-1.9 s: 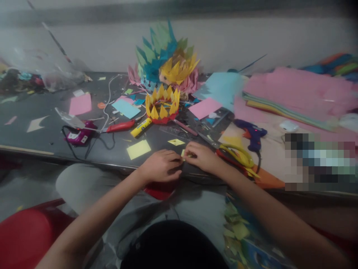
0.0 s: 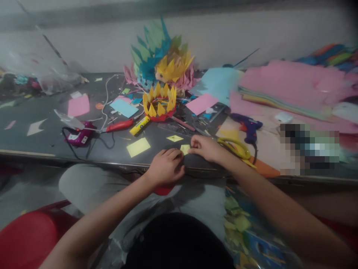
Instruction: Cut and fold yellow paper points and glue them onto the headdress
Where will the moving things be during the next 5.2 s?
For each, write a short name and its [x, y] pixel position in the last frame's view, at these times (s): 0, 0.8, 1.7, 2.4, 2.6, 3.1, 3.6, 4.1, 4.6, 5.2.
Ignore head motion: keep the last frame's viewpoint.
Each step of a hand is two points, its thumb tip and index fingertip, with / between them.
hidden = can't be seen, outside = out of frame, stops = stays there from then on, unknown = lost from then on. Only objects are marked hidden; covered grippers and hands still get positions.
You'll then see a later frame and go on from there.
small folded yellow paper point: [186, 149] [187, 148] [179, 155] [180, 151] stops
left hand: [183, 166]/[184, 158] [182, 155]/[184, 155] [178, 153]/[176, 148] [176, 149]/[177, 152] [175, 151]/[175, 153] [174, 153]/[175, 153] [174, 154]/[176, 155] [172, 159]/[173, 157] [175, 158]/[174, 157] [179, 158]/[176, 157]
right hand: [187, 150]/[192, 147] [191, 148]/[189, 143] [183, 151]/[181, 148] [184, 150]/[181, 151] [183, 150]/[181, 150] [182, 149]/[178, 151] [185, 151]/[179, 152] [184, 151]/[179, 153] [187, 150]/[181, 151] [186, 157]/[182, 156]

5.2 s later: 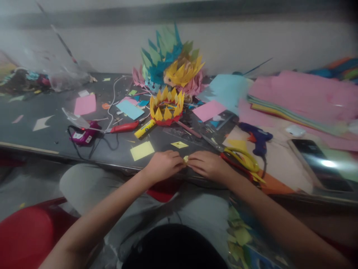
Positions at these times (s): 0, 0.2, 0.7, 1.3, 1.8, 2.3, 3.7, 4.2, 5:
small folded yellow paper point: [186, 159] [187, 159] [187, 159] [185, 158] [185, 158] [188, 158] hidden [193, 146] [193, 146]
yellow paper piece: [142, 151] [142, 151] [142, 151] [142, 151] [142, 151] [142, 151] [174, 153] [181, 159] [181, 160]
left hand: [183, 165]/[180, 164] [183, 163]/[183, 164] [183, 162]/[184, 162] [180, 163]/[182, 165] [183, 174]/[183, 166] [183, 172]/[185, 166] [171, 159]/[170, 154] [174, 157]/[177, 158] [171, 163]/[177, 162]
right hand: [191, 165]/[187, 164] [192, 165]/[189, 164] [189, 162]/[189, 164] [187, 159]/[190, 162] [187, 159]/[190, 162] [192, 159]/[192, 157] [179, 153]/[176, 145] [191, 157]/[184, 157] [193, 162]/[185, 161]

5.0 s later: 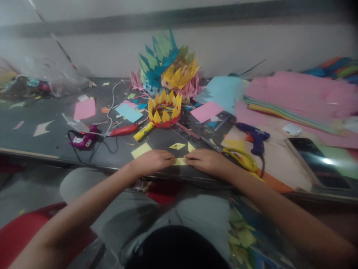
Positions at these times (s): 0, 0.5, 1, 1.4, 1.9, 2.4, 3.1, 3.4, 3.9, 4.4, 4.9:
left hand: [170, 164]/[176, 163] [171, 168]/[174, 166] [160, 170]/[173, 160] [175, 166]/[174, 162] [179, 160]/[179, 161] [177, 155]/[174, 159] [178, 161]/[178, 160] [179, 161]/[178, 160] [179, 163]/[178, 161] [179, 164]/[179, 162] [184, 177]/[182, 163]
right hand: [192, 163]/[184, 162] [190, 164]/[183, 163] [193, 164]/[184, 164] [197, 161]/[190, 160] [190, 157]/[192, 164] [188, 157]/[186, 157] [188, 160]/[183, 159] [187, 160]/[182, 158] [187, 160]/[182, 158] [187, 159]/[181, 159] [188, 162]/[184, 162]

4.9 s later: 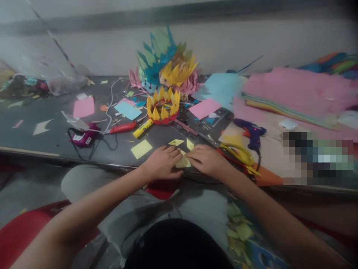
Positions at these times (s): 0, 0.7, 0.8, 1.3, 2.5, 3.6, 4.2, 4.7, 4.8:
left hand: [183, 172]/[181, 159] [178, 183]/[179, 162] [177, 179]/[178, 162] [175, 152]/[180, 149] [173, 152]/[171, 154] [173, 161]/[174, 161] [174, 163]/[175, 162] [177, 167]/[178, 159] [178, 171]/[179, 158]
right hand: [186, 157]/[183, 157] [183, 157]/[178, 152] [183, 158]/[178, 152] [185, 157]/[185, 150] [182, 152]/[181, 154] [183, 158]/[178, 158] [183, 159]/[178, 159] [180, 161]/[181, 163] [182, 162]/[184, 164]

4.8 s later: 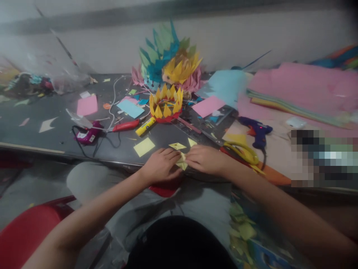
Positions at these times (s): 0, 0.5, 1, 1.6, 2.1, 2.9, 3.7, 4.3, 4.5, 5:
left hand: [181, 169]/[182, 156] [181, 177]/[182, 159] [178, 166]/[181, 152] [180, 155]/[180, 156] [179, 156]/[180, 157] [176, 157]/[178, 158] [175, 161]/[179, 157] [178, 160]/[179, 158] [179, 159]/[178, 158] [183, 165]/[178, 159]
right hand: [185, 160]/[187, 163] [181, 154]/[177, 154] [190, 160]/[191, 156] [187, 155]/[186, 153] [187, 156]/[185, 157] [189, 158]/[184, 158] [195, 159]/[191, 157] [194, 160]/[189, 157] [196, 159]/[190, 157] [195, 163]/[191, 155]

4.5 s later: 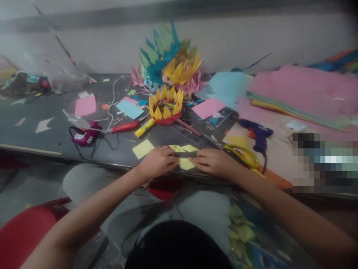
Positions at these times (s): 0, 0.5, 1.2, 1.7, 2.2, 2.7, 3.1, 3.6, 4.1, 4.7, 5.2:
yellow paper piece: [186, 163] [188, 163] [190, 159] [188, 159] [187, 159] [188, 159] [188, 159] [188, 158] [189, 158] [190, 158] [192, 159]
left hand: [178, 163]/[177, 162] [183, 169]/[177, 162] [187, 166]/[187, 165] [186, 167]/[186, 168] [184, 176]/[188, 171] [186, 177]/[187, 172] [185, 178]/[186, 170] [188, 179]/[189, 168] [192, 179]/[190, 168] [191, 177]/[191, 167] [192, 174]/[191, 168]
right hand: [195, 163]/[190, 160] [195, 167]/[191, 159] [194, 164]/[192, 166] [189, 161]/[191, 163] [188, 160]/[191, 163] [188, 161]/[192, 162] [188, 160]/[192, 163] [189, 160]/[192, 162] [192, 160]/[195, 162] [192, 159]/[197, 159] [196, 159]/[197, 158]

